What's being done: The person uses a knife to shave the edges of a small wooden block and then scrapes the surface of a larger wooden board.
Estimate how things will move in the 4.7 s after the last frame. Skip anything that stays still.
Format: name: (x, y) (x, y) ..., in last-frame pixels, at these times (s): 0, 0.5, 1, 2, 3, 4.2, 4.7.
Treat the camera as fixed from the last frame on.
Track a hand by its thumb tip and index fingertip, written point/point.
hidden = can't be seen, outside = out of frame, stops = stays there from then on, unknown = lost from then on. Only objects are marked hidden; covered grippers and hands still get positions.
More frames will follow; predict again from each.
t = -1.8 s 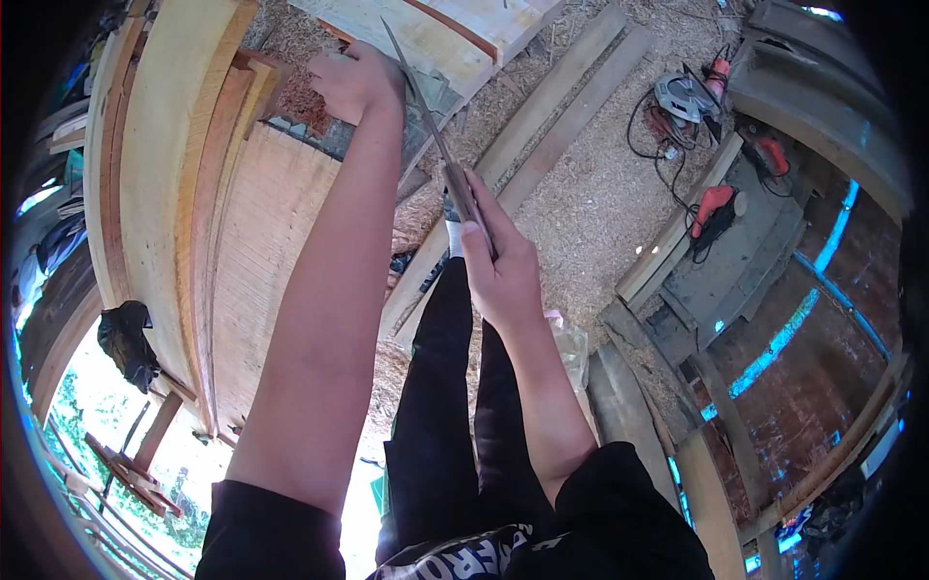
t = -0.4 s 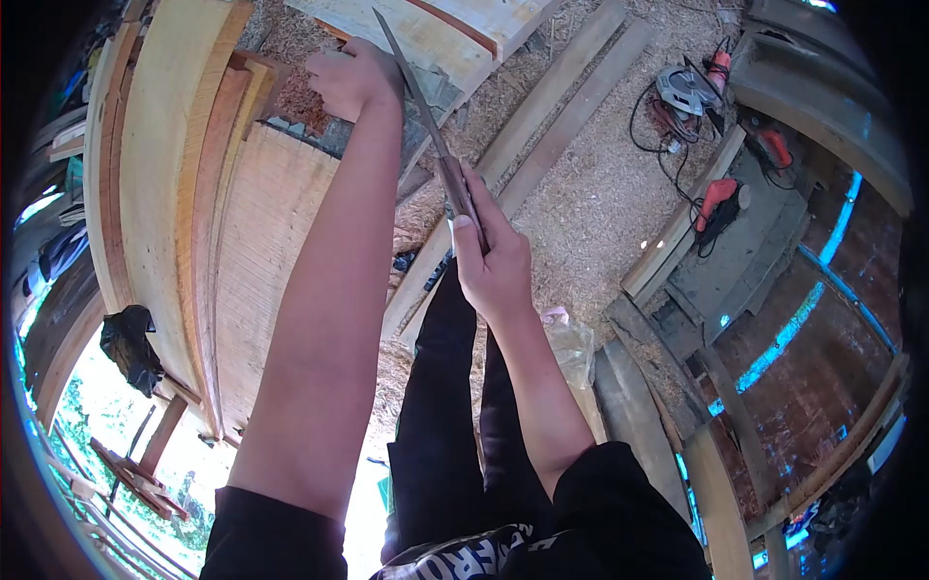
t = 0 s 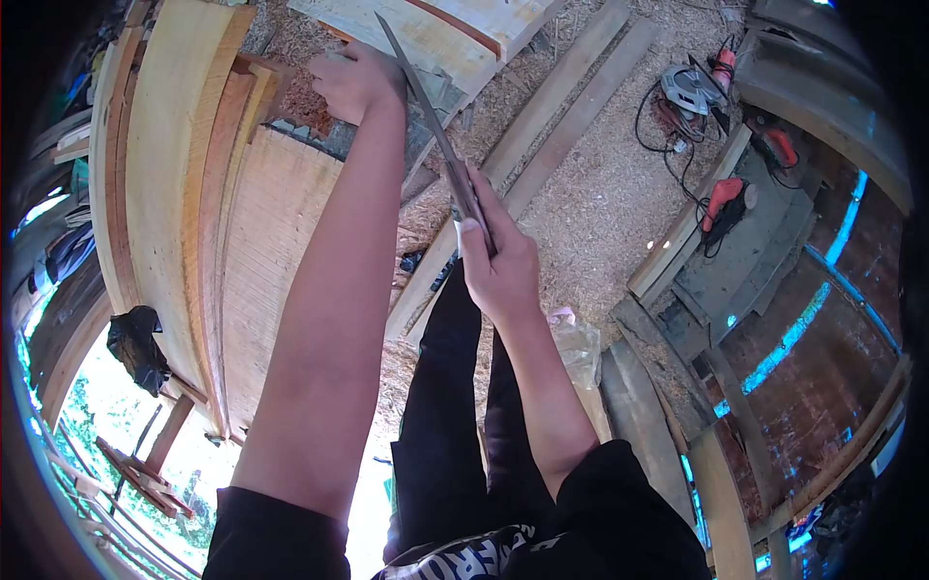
hand saw with wooden handle: (441, 145) (444, 147) (440, 132) (435, 148) (426, 128) (444, 147) (438, 141)
left hand: (348, 47)/(333, 64) (346, 48)/(330, 64) (344, 52)/(327, 64) (363, 32)/(331, 67) (348, 53)/(330, 66) stops
right hand: (469, 220)/(479, 170) (471, 223)/(483, 176) (466, 212)/(474, 167) (463, 231)/(471, 187) (461, 198)/(467, 158) (473, 222)/(475, 184) (468, 209)/(469, 169)

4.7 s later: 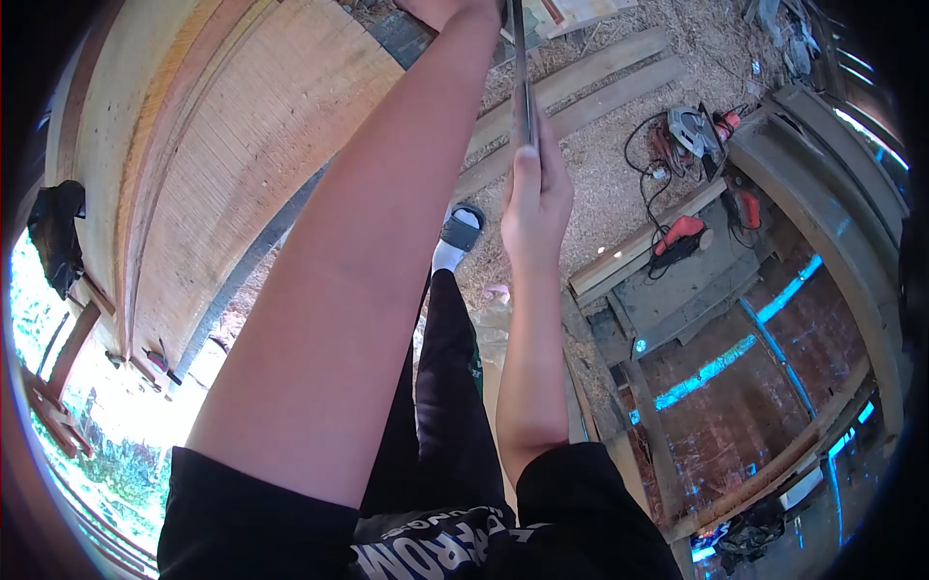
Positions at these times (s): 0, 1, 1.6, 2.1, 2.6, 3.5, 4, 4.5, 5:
hand saw with wooden handle: (521, 72) (520, 76) (527, 102) (538, 38) (532, 87) (522, 43) (526, 96) (517, 65) (519, 88)
right hand: (528, 148)/(531, 112) (525, 158)/(530, 124) (535, 192)/(541, 152) (543, 109)/(545, 85) (537, 170)/(552, 128) (525, 109)/(528, 84) (528, 164)/(537, 121) (521, 137)/(528, 100) (517, 167)/(527, 131)

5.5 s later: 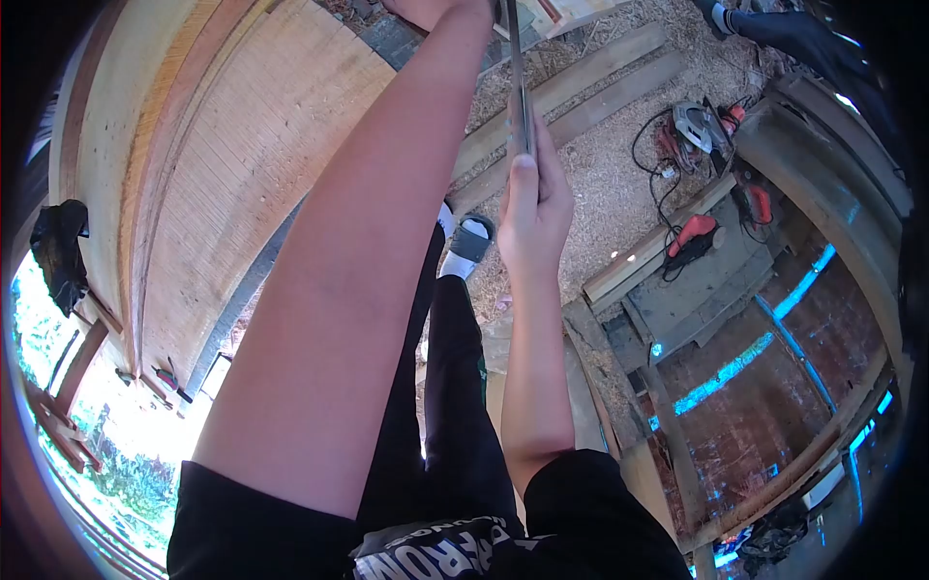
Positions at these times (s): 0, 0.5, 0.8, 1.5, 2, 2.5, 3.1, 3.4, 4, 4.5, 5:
hand saw with wooden handle: (518, 80) (519, 107) (518, 113) (519, 128) (520, 138) (525, 105) (525, 104) (523, 68) (534, 50) (524, 35) (528, 90)
right hand: (523, 159)/(532, 122) (517, 184)/(528, 143) (516, 191)/(529, 149) (521, 209)/(532, 171) (522, 221)/(533, 181) (535, 196)/(539, 160) (537, 198)/(543, 156) (533, 157)/(551, 112) (544, 137)/(554, 101) (530, 112)/(544, 77) (534, 178)/(548, 137)

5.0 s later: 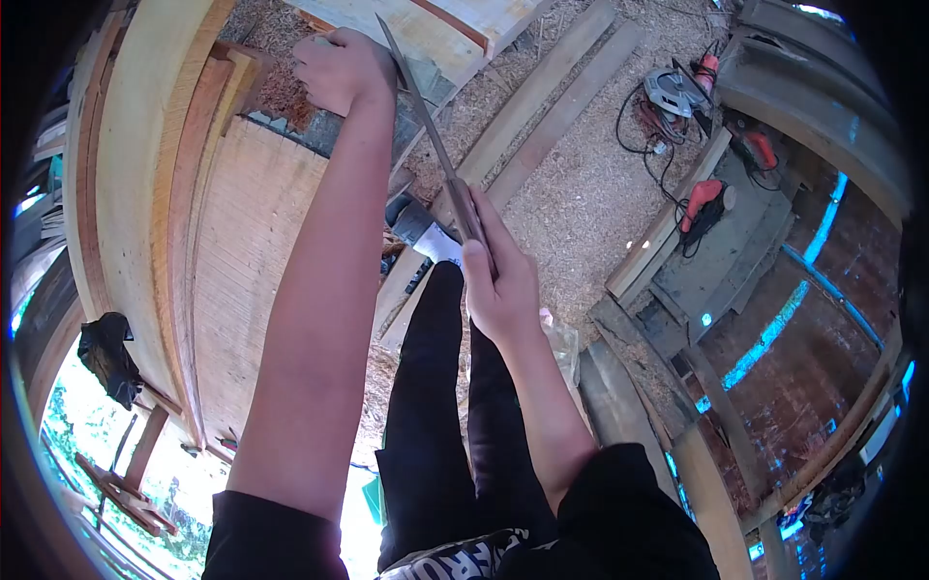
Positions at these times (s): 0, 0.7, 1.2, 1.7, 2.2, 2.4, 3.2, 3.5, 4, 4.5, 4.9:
hand saw with wooden handle: (441, 154) (427, 123) (438, 158) (467, 199) (440, 155) (423, 155) (413, 159) (427, 151) (438, 114) (408, 122) (407, 135)
small pale wooden block: (414, 77) (414, 76) (416, 74) (421, 83) (423, 83) (412, 89) (405, 88) (398, 82) (390, 87) (394, 88) (404, 97)
left hand: (332, 36)/(319, 48) (332, 35)/(318, 48) (332, 36)/(314, 51) (329, 40)/(314, 51) (331, 39)/(316, 49) (328, 52)/(311, 62) (317, 66)/(307, 78) (306, 62)/(303, 75) (299, 55)/(312, 68) (303, 56)/(313, 69) (315, 64)/(304, 71)
right hand: (467, 237)/(476, 189) (453, 208)/(465, 160) (464, 230)/(477, 181) (493, 287)/(502, 237) (463, 233)/(472, 188) (447, 242)/(459, 194) (436, 276)/(462, 198) (454, 286)/(484, 205) (459, 234)/(479, 177) (428, 219)/(446, 153) (423, 240)/(435, 191)

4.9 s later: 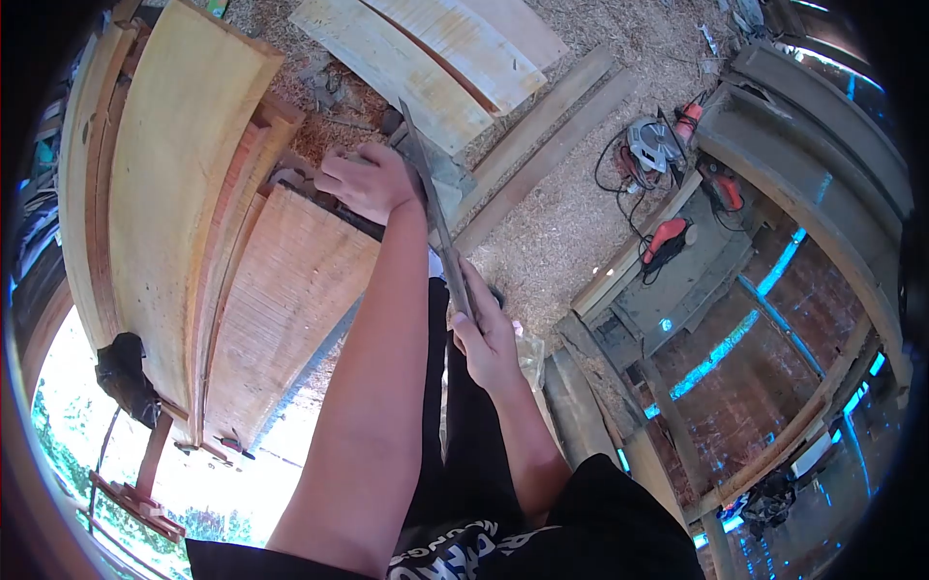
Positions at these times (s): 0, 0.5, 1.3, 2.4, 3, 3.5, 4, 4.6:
hand saw with wooden handle: (441, 232) (449, 230) (457, 262) (463, 267) (451, 237) (468, 284) (443, 204) (461, 278)
right hand: (455, 320)/(460, 277) (466, 305)/(474, 261) (474, 332)/(484, 291) (482, 325)/(484, 284) (466, 289)/(470, 251) (483, 330)/(485, 292) (456, 259)/(462, 219) (475, 335)/(483, 295)

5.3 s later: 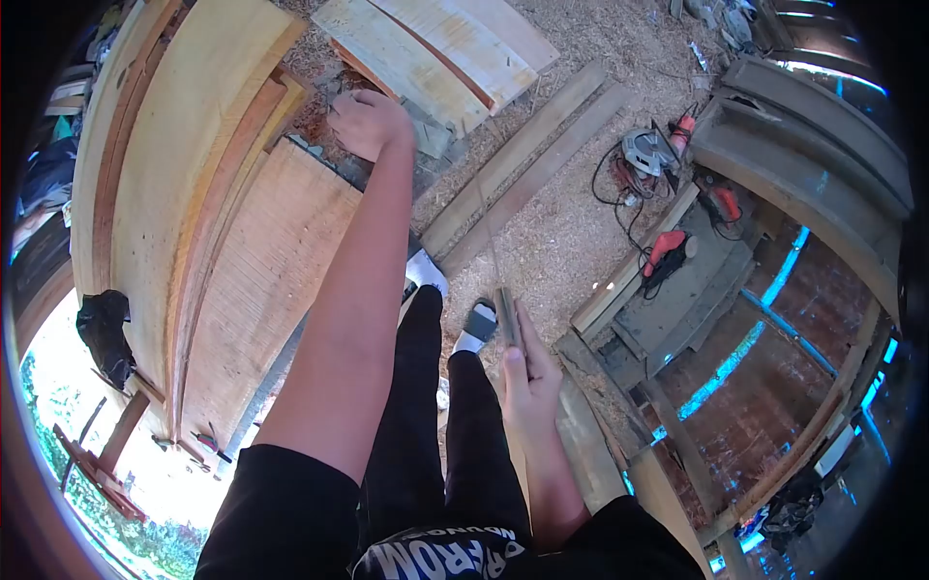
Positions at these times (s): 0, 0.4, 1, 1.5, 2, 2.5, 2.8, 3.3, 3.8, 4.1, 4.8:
hand saw with wooden handle: (495, 268) (465, 216) (423, 182) (456, 192) (458, 187) (467, 177) (488, 175) (453, 162) stops
small pale wooden block: (424, 136) (385, 123) (364, 167) (396, 141) (410, 128) (420, 119) (412, 118) (385, 118) (409, 145) stops
left hand: (358, 94)/(354, 98) (338, 93)/(337, 87) (343, 189)/(328, 167) (383, 161)/(389, 109) (394, 144)/(412, 117) (414, 110)/(397, 85) (408, 150)/(404, 120) (365, 87)/(355, 73) (350, 103)/(336, 101) (336, 110)/(332, 111) (340, 111)/(329, 114)
right hand: (509, 349)/(518, 312) (472, 308)/(490, 266) (430, 261)/(450, 225) (456, 266)/(482, 228) (459, 272)/(482, 234) (465, 260)/(484, 229) (484, 258)/(502, 226) (474, 238)/(483, 198) (476, 228)/(478, 190) (477, 227)/(478, 186) (483, 230)/(482, 198)

